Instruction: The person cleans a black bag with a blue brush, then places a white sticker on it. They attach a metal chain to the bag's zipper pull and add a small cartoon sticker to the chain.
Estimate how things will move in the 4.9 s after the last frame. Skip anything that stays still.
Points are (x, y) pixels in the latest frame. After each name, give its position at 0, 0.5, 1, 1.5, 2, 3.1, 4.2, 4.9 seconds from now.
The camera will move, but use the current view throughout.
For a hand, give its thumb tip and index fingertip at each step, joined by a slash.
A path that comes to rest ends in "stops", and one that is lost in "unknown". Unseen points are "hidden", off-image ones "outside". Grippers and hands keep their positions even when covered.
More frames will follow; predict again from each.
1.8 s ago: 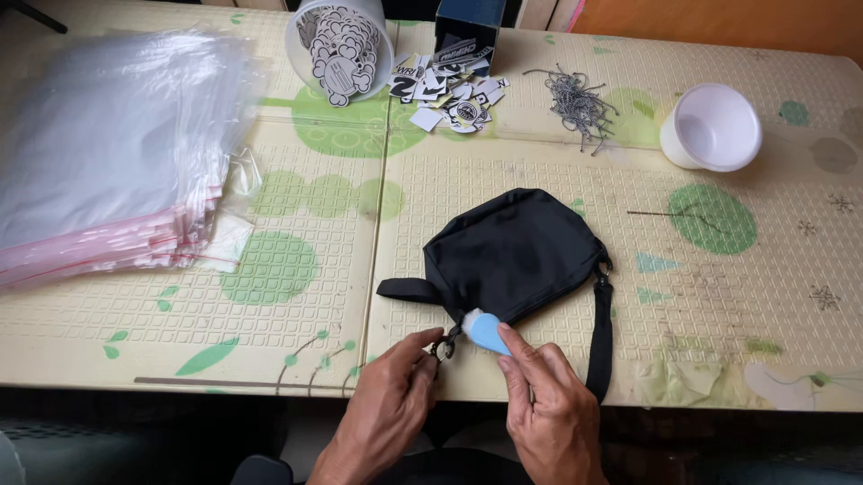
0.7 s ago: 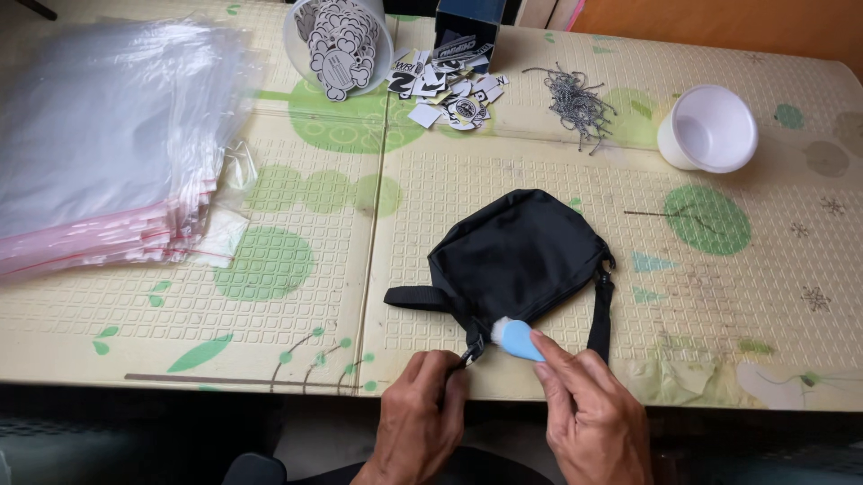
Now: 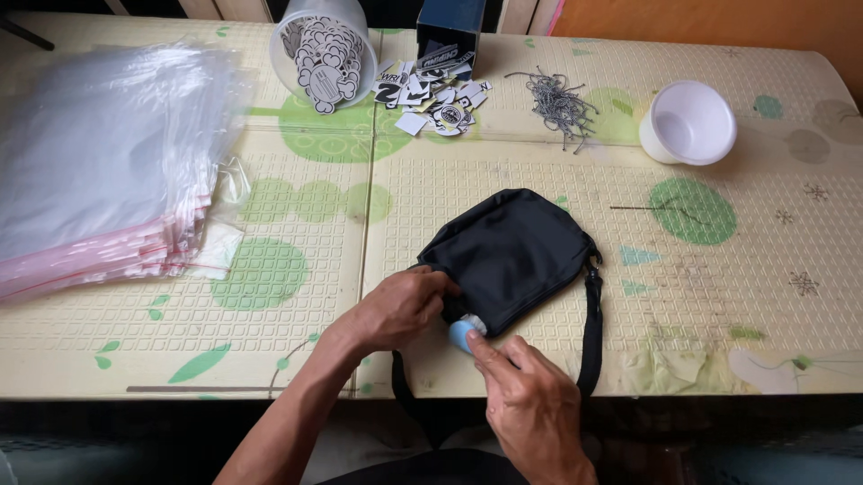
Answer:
black shoulder bag: (508, 257) (506, 258) (504, 257) (501, 253) (504, 253) (502, 256) (506, 240) (502, 239)
blue brush: (473, 341) (467, 338) (469, 335) (465, 319) (435, 313) (437, 327) (445, 309) (467, 296)
left hand: (436, 296)/(456, 293) (429, 290)/(456, 296) (422, 286)/(452, 296) (429, 299)/(435, 294) (411, 324)/(427, 293) (411, 305)/(424, 291) (400, 295)/(417, 295) (443, 306)/(455, 265)
right hand: (480, 358)/(466, 329) (476, 356)/(470, 326) (475, 352)/(471, 319) (472, 338)/(469, 306) (444, 329)/(438, 296) (450, 348)/(440, 316) (452, 328)/(447, 293) (474, 323)/(467, 283)

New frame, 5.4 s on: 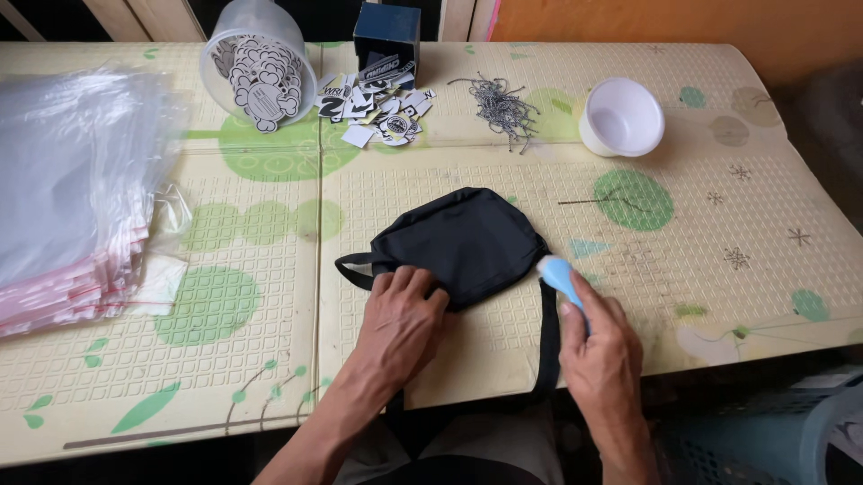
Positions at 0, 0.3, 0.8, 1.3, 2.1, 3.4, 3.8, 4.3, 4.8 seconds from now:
black shoulder bag: (458, 247) (461, 248) (458, 249) (460, 248) (445, 263) (457, 255) (451, 259) (416, 269) (409, 259)
blue brush: (569, 290) (562, 291) (549, 274) (534, 305) (471, 283) (365, 249) (407, 349) (524, 251) (559, 263)
left hand: (432, 313)/(433, 310) (442, 291)/(418, 312) (433, 279)/(423, 296) (443, 306)/(434, 311) (348, 280)/(368, 256) (395, 242)/(406, 235) (399, 259)/(396, 252) (517, 314)/(495, 244) (523, 294)/(490, 261)
right hand: (566, 308)/(575, 271) (565, 307)/(566, 284) (549, 295)/(544, 276) (539, 320)/(532, 300) (475, 299)/(475, 267) (379, 256)/(369, 254) (422, 359)/(398, 334) (499, 262)/(503, 278) (550, 257)/(536, 283)

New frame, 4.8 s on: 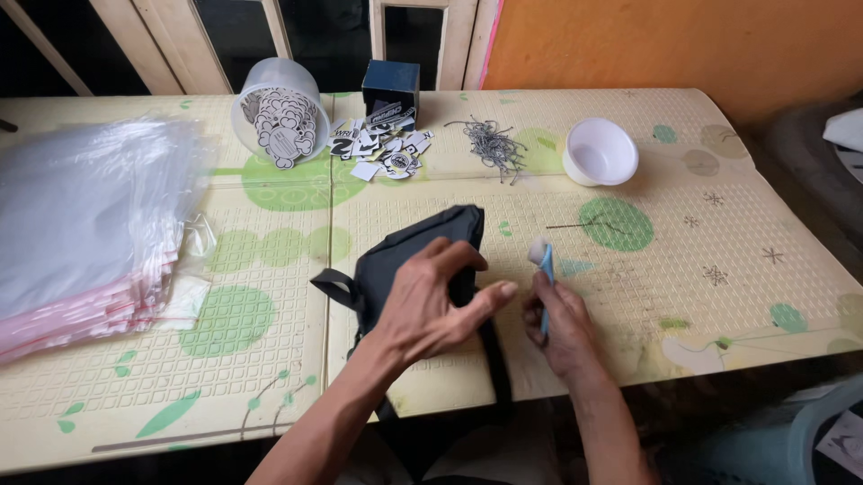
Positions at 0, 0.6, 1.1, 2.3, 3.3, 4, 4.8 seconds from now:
black shoulder bag: (411, 267) (427, 275) (415, 283) stops
blue brush: (546, 276) (548, 264) (392, 259) (416, 301) (486, 238) (401, 304) (515, 334)
left hand: (509, 293)/(482, 269) (364, 295)/(344, 268) (365, 333)/(345, 296) (374, 330)/(348, 302) (376, 330)/(348, 305) (376, 334)/(348, 302) (370, 311)/(368, 325)
right hand: (537, 270)/(526, 294) (511, 279)/(531, 282) (395, 270)/(392, 232) (430, 294)/(411, 296) (501, 241)/(486, 230) (414, 306)/(394, 295) (539, 361)/(522, 323)

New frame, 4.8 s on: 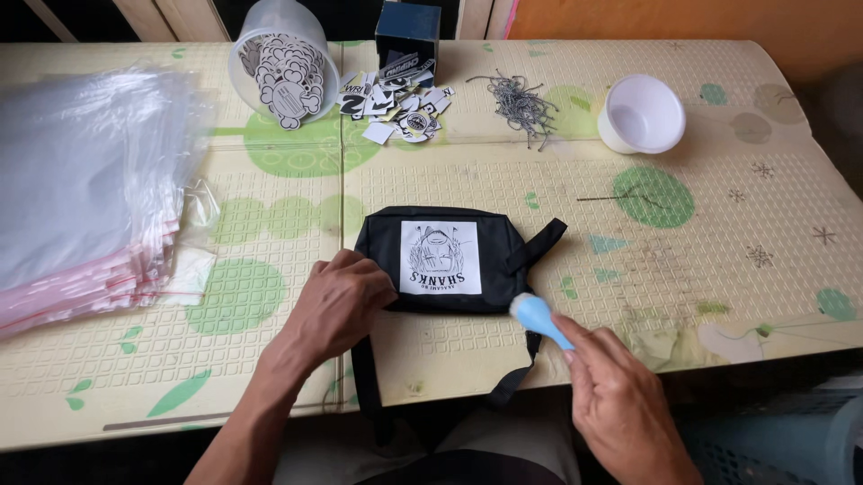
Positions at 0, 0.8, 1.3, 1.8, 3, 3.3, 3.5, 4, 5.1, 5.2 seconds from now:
blue brush: (546, 325) (528, 319) (469, 291) (461, 223) (405, 192) (462, 175) (513, 165) (511, 193) (536, 234) (508, 238)
left hand: (386, 292)/(384, 307) (391, 282)/(372, 297) (394, 295)/(388, 295) (392, 293)/(386, 294) (411, 271)/(400, 248) (403, 270)/(394, 241) (418, 224)/(401, 188) (474, 218)/(481, 212) (476, 220)/(468, 194) (476, 218)/(468, 204)
right hand: (572, 355)/(555, 313) (545, 343)/(535, 311) (484, 306)/(470, 286) (476, 238)/(464, 231) (425, 198)/(409, 205) (471, 191)/(464, 181) (529, 180)/(516, 164) (529, 195)/(510, 185) (558, 234)/(528, 223) (531, 250)/(505, 234)

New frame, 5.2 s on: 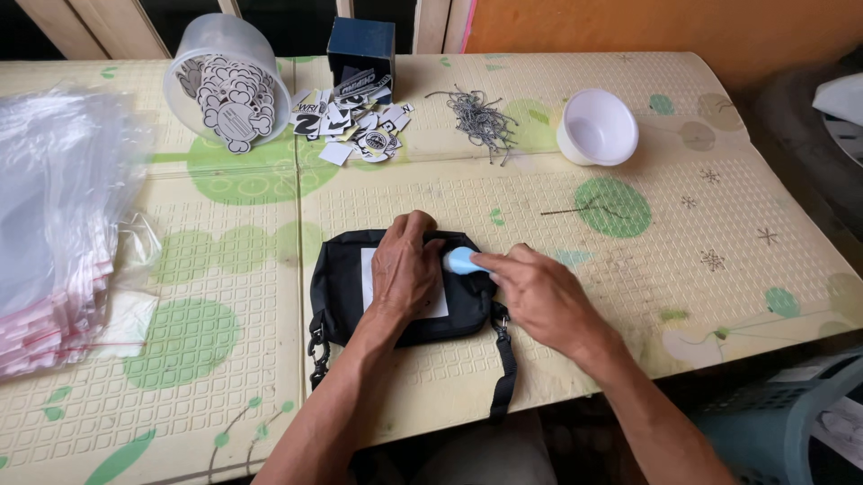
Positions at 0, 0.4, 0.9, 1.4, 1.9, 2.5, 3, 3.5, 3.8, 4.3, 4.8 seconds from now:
blue brush: (473, 263) (481, 242) (519, 241) (489, 305) (464, 315) (505, 348) (534, 309) (492, 296) (520, 280) (532, 359) (475, 388)
left hand: (440, 241)/(431, 227) (438, 245)/(452, 241) (441, 248)/(450, 239) (442, 236)/(450, 232) (417, 198)/(446, 235) (447, 224)/(438, 257) (468, 275)/(456, 282) (455, 271)/(455, 263) (452, 269)/(453, 260) (458, 260)/(451, 255) (458, 287)/(461, 282)
right hand: (498, 274)/(470, 258) (513, 256)/(489, 245) (543, 245)/(518, 230) (515, 317)/(490, 296) (503, 341)/(463, 310) (524, 364)/(497, 340) (540, 330)/(531, 296) (503, 313)/(480, 298) (534, 300)/(526, 269) (546, 376)/(524, 349) (484, 398)/(466, 363)

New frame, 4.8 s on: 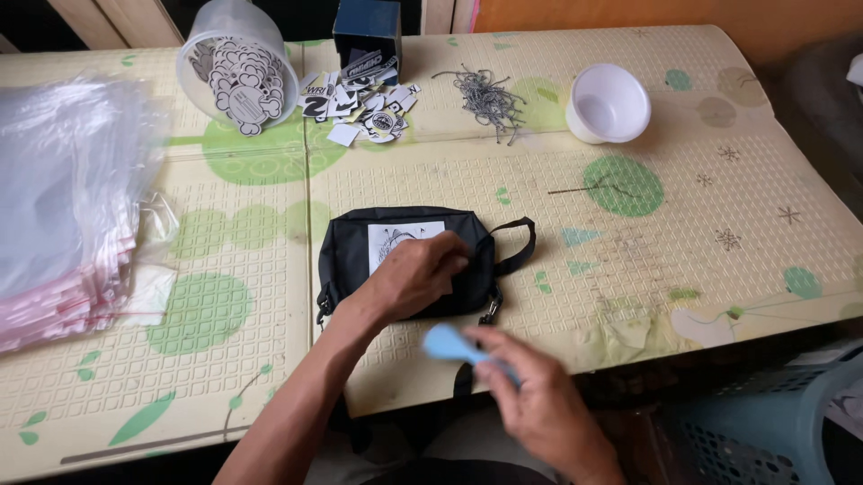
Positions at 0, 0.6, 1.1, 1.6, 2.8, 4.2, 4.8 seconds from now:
black shoulder bag: (407, 261) (419, 256) (424, 247) (423, 251) (420, 248) stops
blue brush: (472, 354) (587, 242) (414, 308) (590, 251) (583, 268) stops
left hand: (460, 262)/(464, 257) (424, 273)/(422, 275) (425, 253)/(410, 265) (425, 250)/(409, 262) (422, 251)/(401, 259) (437, 270)/(419, 271) (441, 273)/(427, 269)
right hand: (483, 367)/(466, 334) (592, 259)/(593, 241) (434, 326)/(421, 303) (597, 268)/(596, 249) (357, 299)/(360, 298) (464, 320)/(475, 324) (488, 260)/(501, 219)

